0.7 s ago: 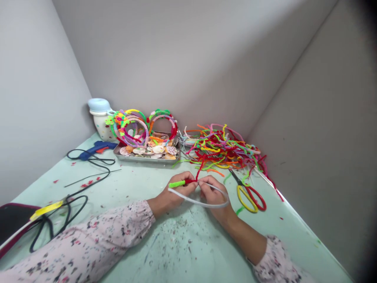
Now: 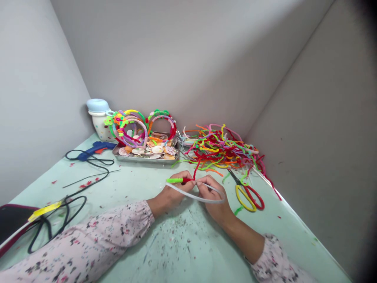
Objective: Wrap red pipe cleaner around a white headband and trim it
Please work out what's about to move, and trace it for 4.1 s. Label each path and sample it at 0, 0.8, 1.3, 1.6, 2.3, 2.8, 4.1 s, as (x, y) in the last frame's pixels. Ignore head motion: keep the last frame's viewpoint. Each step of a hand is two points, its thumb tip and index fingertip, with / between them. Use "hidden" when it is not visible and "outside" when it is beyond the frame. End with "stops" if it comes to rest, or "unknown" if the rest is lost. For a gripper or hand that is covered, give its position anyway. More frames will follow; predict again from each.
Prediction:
white headband with green tip: (200, 200) (202, 199) (199, 193) (199, 196) (200, 194) (199, 189) (201, 180)
right hand: (200, 182)/(197, 188) (200, 181)/(199, 188) (199, 185)/(196, 182) stops

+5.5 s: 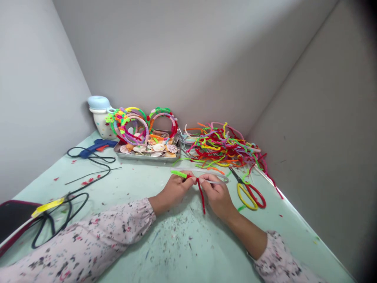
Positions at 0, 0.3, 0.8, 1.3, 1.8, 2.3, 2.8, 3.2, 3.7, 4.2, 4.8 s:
red pipe cleaner: (201, 191) (200, 191) (201, 194) (201, 194) (202, 196) (205, 195) stops
right hand: (202, 178)/(198, 184) (201, 179)/(197, 183) (202, 179)/(200, 187) (201, 180)/(200, 187) (202, 181)/(202, 189) (202, 181)/(203, 190) (201, 180)/(202, 190) (201, 181)/(203, 190) (201, 186)/(203, 194) (201, 183)/(203, 191) (200, 183)/(201, 190)

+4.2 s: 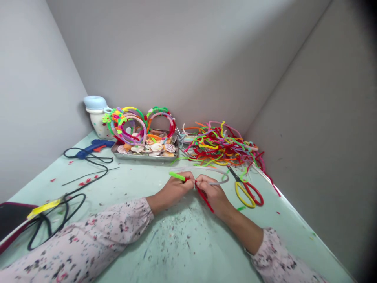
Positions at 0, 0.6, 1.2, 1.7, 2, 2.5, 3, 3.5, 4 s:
white headband with green tip: (213, 185) (213, 184) (212, 181) (212, 179) (211, 180) (211, 181) (209, 178) stops
right hand: (198, 182)/(200, 190) (198, 182)/(199, 189) (199, 179)/(198, 185) (199, 180)/(200, 189) (199, 181)/(200, 190) (198, 182)/(199, 190) (198, 178)/(200, 187) (198, 176)/(199, 184) (197, 178)/(195, 179)

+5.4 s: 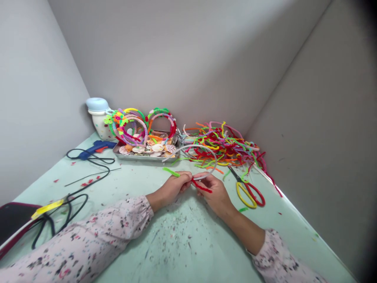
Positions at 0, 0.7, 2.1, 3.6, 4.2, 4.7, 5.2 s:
red pipe cleaner: (200, 187) (200, 186) (198, 184) (200, 183) (201, 182) (202, 178) (201, 174)

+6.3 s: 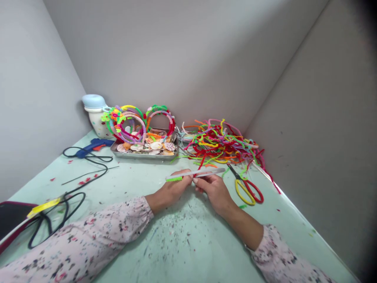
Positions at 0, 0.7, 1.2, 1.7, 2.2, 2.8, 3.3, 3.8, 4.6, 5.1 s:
white headband with green tip: (204, 173) (203, 197) (203, 185) (203, 182) (206, 191) (207, 193) (207, 192) (203, 179) (203, 173) (202, 174)

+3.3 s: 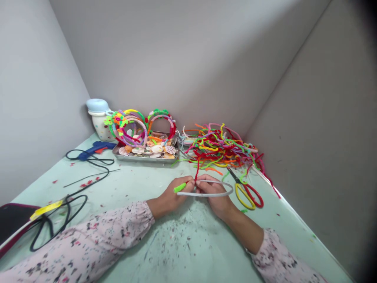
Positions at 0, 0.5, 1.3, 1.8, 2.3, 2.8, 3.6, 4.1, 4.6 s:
white headband with green tip: (206, 196) (202, 182) (202, 176) (202, 177) (202, 171) (198, 189) (196, 177) (196, 181) (196, 177)
red pipe cleaner: (197, 174) (196, 172) (197, 171) (197, 171) (192, 166) (192, 168) (197, 168) stops
left hand: (194, 182)/(193, 193) (194, 181)/(194, 194) (191, 181)/(188, 192) (190, 179)/(188, 191) (190, 176)/(188, 187) stops
right hand: (197, 181)/(195, 184) (197, 182)/(195, 184) (196, 179)/(193, 183) (196, 178)/(195, 186) (204, 171)/(192, 174) (186, 192)/(186, 209) (195, 180)/(195, 179) (198, 181)/(197, 181) (198, 181)/(196, 182)

